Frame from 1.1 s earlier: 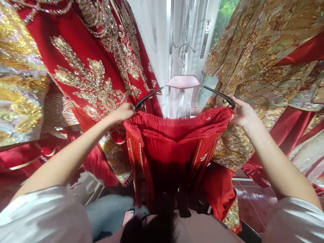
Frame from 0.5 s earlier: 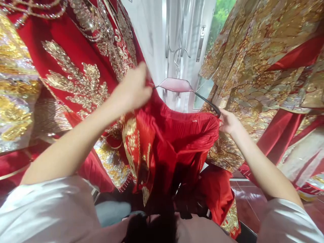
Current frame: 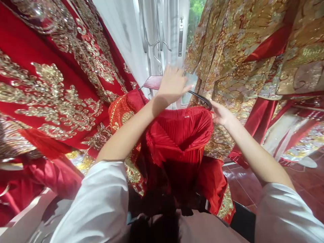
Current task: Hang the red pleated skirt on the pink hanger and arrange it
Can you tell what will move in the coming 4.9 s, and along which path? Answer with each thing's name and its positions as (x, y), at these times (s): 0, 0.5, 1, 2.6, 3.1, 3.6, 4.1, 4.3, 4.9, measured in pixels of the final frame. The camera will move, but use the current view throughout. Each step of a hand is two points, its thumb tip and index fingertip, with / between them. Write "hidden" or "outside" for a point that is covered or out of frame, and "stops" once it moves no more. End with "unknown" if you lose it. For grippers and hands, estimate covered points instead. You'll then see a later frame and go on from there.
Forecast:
red pleated skirt with gold-trimmed panels: (170, 143) (173, 135) (165, 137) (169, 140) (166, 140) (166, 137) (167, 138) stops
pink hanger: (158, 83) (159, 84) (165, 83) (163, 83) stops
left hand: (193, 88)/(185, 86) (192, 88)/(185, 86) (171, 83)/(179, 73) (130, 98)/(129, 104) (138, 95)/(137, 101) (137, 81)/(127, 91) (133, 92)/(126, 102) (130, 95)/(128, 103) (138, 93)/(134, 100)
right hand: (206, 100)/(205, 107) (227, 70)/(229, 57) (173, 131)/(170, 118) (207, 87)/(217, 97) (187, 89)/(185, 92) (188, 84)/(193, 94) (199, 92)/(197, 96) (201, 94)/(198, 100) (185, 93)/(184, 92)

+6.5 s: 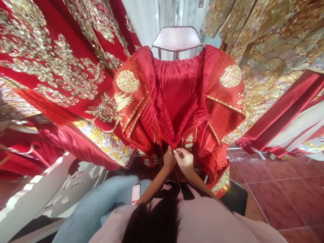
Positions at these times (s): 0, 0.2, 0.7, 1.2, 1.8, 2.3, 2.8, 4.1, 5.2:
left hand: (174, 151)/(173, 148) (175, 151)/(173, 150) (172, 151)/(172, 149) (170, 148)/(172, 148) (173, 135)/(174, 137) (173, 141)/(175, 142) (169, 135)/(169, 135) (176, 126)/(178, 135) unknown
right hand: (176, 150)/(175, 153) (176, 147)/(175, 150) (171, 147)/(174, 151) (176, 125)/(176, 129) (175, 123)/(175, 127) (172, 123)/(171, 126) (173, 139)/(174, 146) (181, 123)/(178, 121) (216, 64)/(209, 51)

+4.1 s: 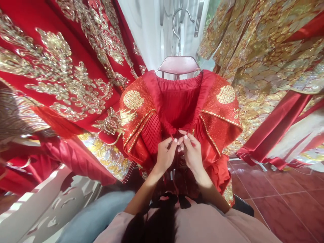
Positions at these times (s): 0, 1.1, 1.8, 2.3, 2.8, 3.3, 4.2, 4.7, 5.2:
red pleated skirt with gold-trimmed panels: (180, 125) (178, 129) (178, 132) (179, 132) (179, 131) (180, 131) (183, 131) stops
right hand: (183, 136)/(180, 134) (213, 87)/(207, 76) (181, 98)/(176, 99) (181, 100)/(174, 99) (196, 98)/(197, 99) (192, 91)/(200, 97) (210, 88)/(211, 89) (234, 79)/(227, 92) (220, 71)/(224, 85)

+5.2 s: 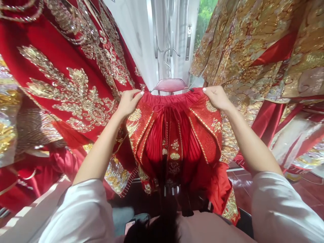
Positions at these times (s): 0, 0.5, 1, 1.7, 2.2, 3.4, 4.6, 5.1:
red pleated skirt with gold-trimmed panels: (174, 136) (175, 136) (174, 138) (175, 134) (175, 129) (175, 129) (175, 129) (174, 138)
red cloth with gold embroidery: (224, 196) (224, 196) (224, 196) (224, 196) (224, 194) (146, 172) (107, 174) (52, 148)
left hand: (144, 93)/(143, 100) (152, 104)/(144, 103) (141, 106)/(135, 108) (145, 137)/(128, 125) (199, 198)/(202, 191) unknown
right hand: (202, 89)/(209, 99) (200, 86)/(201, 99) (208, 98)/(207, 98) (218, 149)/(217, 151) (219, 170)/(219, 172) (185, 189)/(184, 185) (96, 159)/(93, 160) (139, 99)/(148, 103)

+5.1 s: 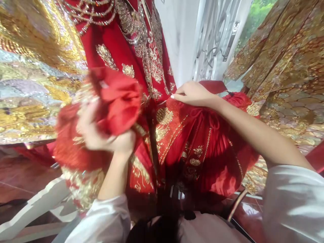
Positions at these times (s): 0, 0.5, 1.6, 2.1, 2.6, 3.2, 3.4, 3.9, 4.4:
red pleated skirt with gold-trimmed panels: (202, 143) (200, 141) (202, 140) (204, 138) (206, 140) (213, 140) (215, 139) (209, 141) (208, 143)
pink hanger: (213, 86) (213, 86) (199, 92) (201, 90) (208, 88) (208, 86) (208, 88) (215, 87) (217, 88)
red cloth with gold embroidery: (104, 128) (137, 125) (161, 145) (162, 135) (169, 138) (171, 137) (173, 137) (170, 142) (169, 141)
left hand: (129, 105)/(111, 93) (172, 93)/(173, 91) (165, 123)/(160, 111) (183, 90)/(178, 88) (185, 88)/(179, 86) (190, 88)/(187, 91) (192, 97)/(189, 95) (207, 96)/(225, 80) (214, 89)/(219, 84)
right hand: (173, 97)/(179, 102) (172, 90)/(168, 90) (182, 85)/(180, 87) (180, 87)/(178, 87) (230, 82)/(227, 89) (196, 94)/(198, 100) (199, 97)/(199, 101) (209, 97)/(205, 101) (213, 94)/(221, 101)

